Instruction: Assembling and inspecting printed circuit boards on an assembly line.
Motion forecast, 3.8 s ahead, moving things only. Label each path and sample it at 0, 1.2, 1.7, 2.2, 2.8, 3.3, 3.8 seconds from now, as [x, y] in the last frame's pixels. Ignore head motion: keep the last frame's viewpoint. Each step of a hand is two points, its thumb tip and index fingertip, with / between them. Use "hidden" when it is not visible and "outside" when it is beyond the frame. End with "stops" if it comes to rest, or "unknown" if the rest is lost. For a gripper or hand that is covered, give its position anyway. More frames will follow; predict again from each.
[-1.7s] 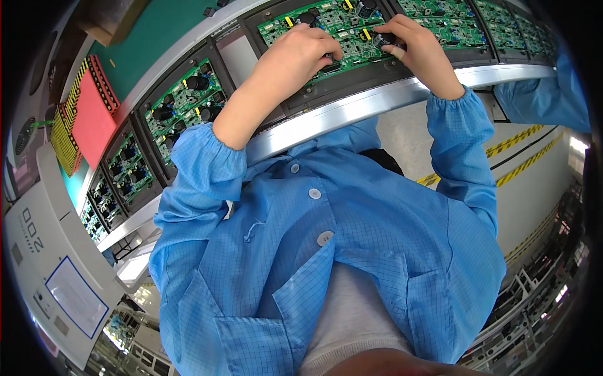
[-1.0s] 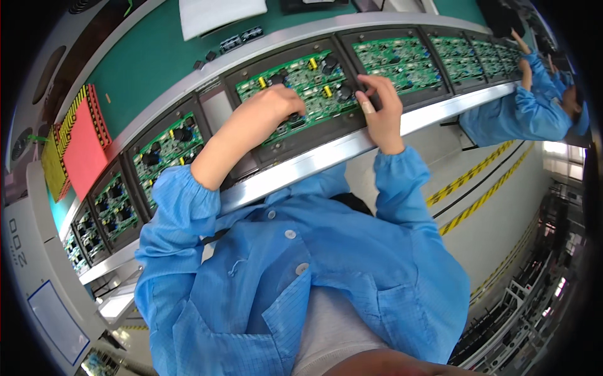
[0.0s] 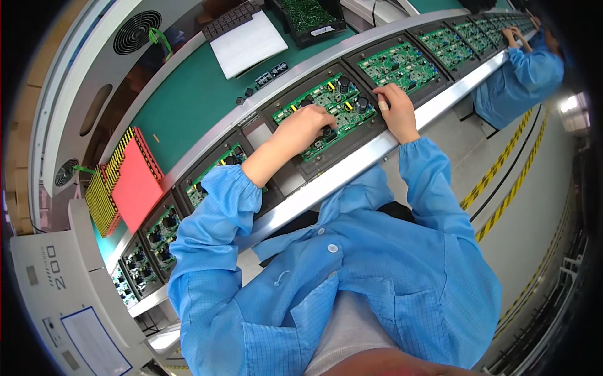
left hand: [319, 135]/[331, 127] [317, 125]/[329, 116] [320, 127]/[331, 116] [319, 123]/[333, 117] [323, 125]/[336, 116] [320, 126]/[335, 116] [323, 126]/[333, 112]
right hand: [380, 95]/[378, 90] [383, 88]/[381, 84] [385, 88]/[382, 84] [385, 89]/[382, 85] [387, 87]/[383, 82] stops

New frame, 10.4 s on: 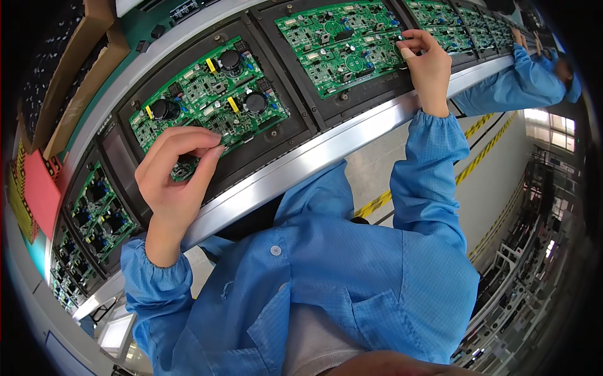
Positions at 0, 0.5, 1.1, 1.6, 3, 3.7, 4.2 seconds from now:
tiny green component: [222, 142] [292, 137] hidden hidden hidden hidden hidden
left hand: [215, 146]/[210, 138] [276, 141]/[281, 133] [320, 62]/[326, 61] [316, 59]/[326, 59] outside unknown
right hand: [401, 46]/[405, 35] [399, 44]/[400, 37] [406, 38]/[412, 34] [406, 39]/[413, 34] outside unknown

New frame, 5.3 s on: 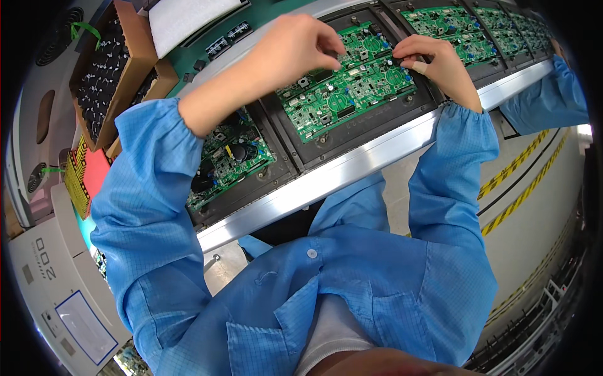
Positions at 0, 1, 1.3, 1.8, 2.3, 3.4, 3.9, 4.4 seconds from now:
small black cube relay: [331, 55] [326, 77] [324, 86] stops
left hand: [333, 67]/[336, 48] [347, 81]/[348, 70] [256, 124]/[258, 116] [192, 176]/[192, 169] [186, 187]/[185, 180] [190, 192]/[190, 182] [201, 194]/[195, 178] [205, 193]/[198, 176]
right hand: [404, 62]/[400, 54] [424, 34]/[421, 30] [372, 78]/[367, 69] [354, 97]/[345, 90] [352, 93]/[341, 85] [372, 95]/[370, 87] stops

